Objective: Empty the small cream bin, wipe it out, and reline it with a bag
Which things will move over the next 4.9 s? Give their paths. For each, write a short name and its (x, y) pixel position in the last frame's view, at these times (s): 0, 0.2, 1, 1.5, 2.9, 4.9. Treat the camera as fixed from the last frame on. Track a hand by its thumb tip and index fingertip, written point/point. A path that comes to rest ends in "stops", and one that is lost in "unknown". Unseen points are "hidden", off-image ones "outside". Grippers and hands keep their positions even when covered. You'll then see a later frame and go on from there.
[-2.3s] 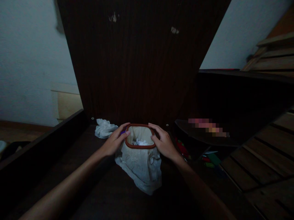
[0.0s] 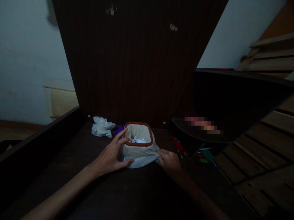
small cream bin: (139, 147) (138, 147) (138, 147) (139, 146) (140, 146) (151, 145)
brown bin rim ring: (139, 134) (138, 134) (139, 134) (139, 134) (142, 134) (153, 134)
white plastic bin liner with paper scraps: (141, 153) (140, 151) (139, 150) (138, 149) (139, 149) (151, 148)
left hand: (131, 160)/(131, 140) (131, 161)/(131, 139) (130, 161)/(131, 137) (126, 159)/(122, 133) (129, 128)/(132, 126) (152, 158)/(145, 129)
right hand: (158, 158)/(155, 158) (160, 152)/(153, 147) (151, 141)/(151, 142) (156, 136)/(154, 130) (149, 119)/(142, 122) unknown

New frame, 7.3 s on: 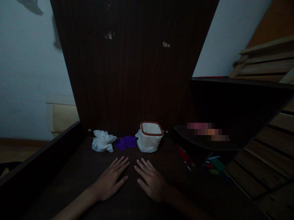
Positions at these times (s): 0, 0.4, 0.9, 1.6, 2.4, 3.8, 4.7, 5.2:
small cream bin: (151, 139) (151, 139) (151, 139) (151, 139) (151, 139) (149, 140) (125, 167) (125, 168)
brown bin rim ring: (152, 128) (152, 128) (152, 128) (152, 128) (152, 128) (151, 130) (126, 155) (125, 157)
white plastic bin liner with paper scraps: (149, 141) (149, 141) (149, 141) (149, 141) (149, 141) (148, 143) (125, 178) (125, 179)
left hand: (126, 178)/(132, 163) (126, 177)/(132, 162) (126, 177)/(132, 162) (127, 177)/(132, 162) (127, 177)/(131, 162) (127, 176)/(130, 163) (130, 189)/(134, 170) (128, 189)/(132, 175)
right hand: (138, 182)/(134, 167) (135, 177)/(132, 165) (137, 178)/(133, 166) (137, 178)/(132, 166) (136, 178)/(132, 165) (154, 137)/(156, 140) (129, 172)/(134, 178) (128, 175)/(134, 180)

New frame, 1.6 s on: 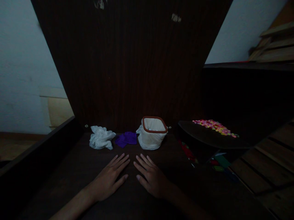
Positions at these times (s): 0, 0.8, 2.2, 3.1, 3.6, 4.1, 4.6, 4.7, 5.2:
small cream bin: (153, 135) (153, 135) (151, 137) (124, 168) (124, 170) (125, 171) (126, 171) (125, 171) (125, 174)
brown bin rim ring: (154, 125) (154, 125) (153, 126) (124, 158) (123, 160) (125, 166) (126, 166) (126, 166) (126, 163)
white plastic bin liner with paper scraps: (151, 138) (151, 138) (149, 141) (125, 180) (125, 181) (126, 182) (127, 184) (127, 183) (131, 177)
left hand: (127, 177)/(133, 161) (127, 176)/(132, 160) (127, 176)/(130, 161) (130, 193)/(135, 170) (128, 192)/(132, 175) (128, 194)/(134, 173) (128, 194)/(132, 179) (127, 193)/(131, 177) (128, 198)/(133, 170)
right hand: (137, 178)/(133, 164) (137, 178)/(132, 164) (156, 134)/(158, 137) (128, 180)/(134, 187) (127, 183)/(134, 188) (131, 182)/(136, 189) (130, 183)/(136, 188) (130, 185)/(135, 188) (131, 169)/(135, 172)

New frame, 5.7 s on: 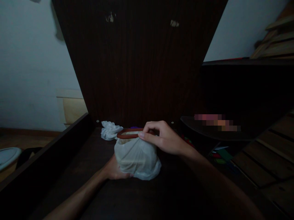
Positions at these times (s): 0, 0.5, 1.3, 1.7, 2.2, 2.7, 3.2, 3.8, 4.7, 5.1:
small cream bin: (133, 157) (133, 159) (131, 161) (129, 162) (132, 162) stops
brown bin rim ring: (134, 133) (160, 130) (172, 159) (171, 159) stops
white plastic bin liner with paper scraps: (137, 157) (139, 159) (135, 159) (132, 157) (131, 151) (136, 149) (137, 147) (136, 147) (138, 142) (137, 136)
left hand: (133, 177)/(137, 156) (133, 179)/(134, 154) (127, 175)/(126, 151) (125, 169)/(120, 142) (122, 149)/(119, 127) (125, 139)/(129, 132) (119, 136)/(116, 133) (119, 133)/(118, 129) (128, 135)/(124, 120) (119, 120)/(119, 116)
right hand: (139, 134)/(143, 141) (173, 134)/(172, 143) (179, 171)/(176, 174) (176, 173)/(173, 173) (171, 174)/(166, 171) (143, 219)/(130, 190) (150, 169)/(157, 171) (160, 163)/(159, 144) (169, 154)/(166, 153) (177, 137)/(175, 139)

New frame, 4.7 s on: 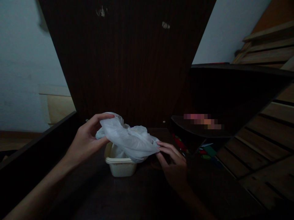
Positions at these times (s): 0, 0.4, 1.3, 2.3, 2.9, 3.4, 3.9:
white plastic bin liner with paper scraps: (128, 140) (127, 134) (125, 134) (128, 126) (125, 132) (131, 123) (136, 125)
left hand: (117, 133)/(114, 118) (108, 117)/(109, 114) (108, 127)/(108, 129) (112, 100)/(115, 115) (120, 114)/(119, 119) (138, 116)/(138, 107) (129, 116)/(122, 128)
right hand: (159, 151)/(156, 150) (166, 134)/(165, 136) (139, 154)/(141, 153) (154, 117)/(154, 121) (134, 114)/(134, 128) unknown

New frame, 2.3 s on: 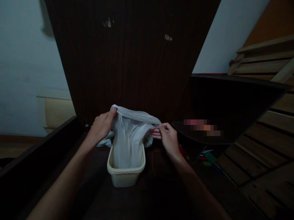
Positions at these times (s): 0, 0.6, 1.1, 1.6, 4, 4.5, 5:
white plastic bin liner with paper scraps: (131, 133) (127, 139) (136, 132) (140, 132) (140, 131) (145, 131) (146, 131)
left hand: (116, 107)/(118, 121) (122, 120)/(121, 124) (144, 125)/(142, 115) (133, 124)/(126, 136) (134, 126)/(131, 127) (140, 136)/(138, 115) (138, 136)/(141, 118)
right hand: (157, 124)/(157, 127) (137, 121)/(137, 134) unknown

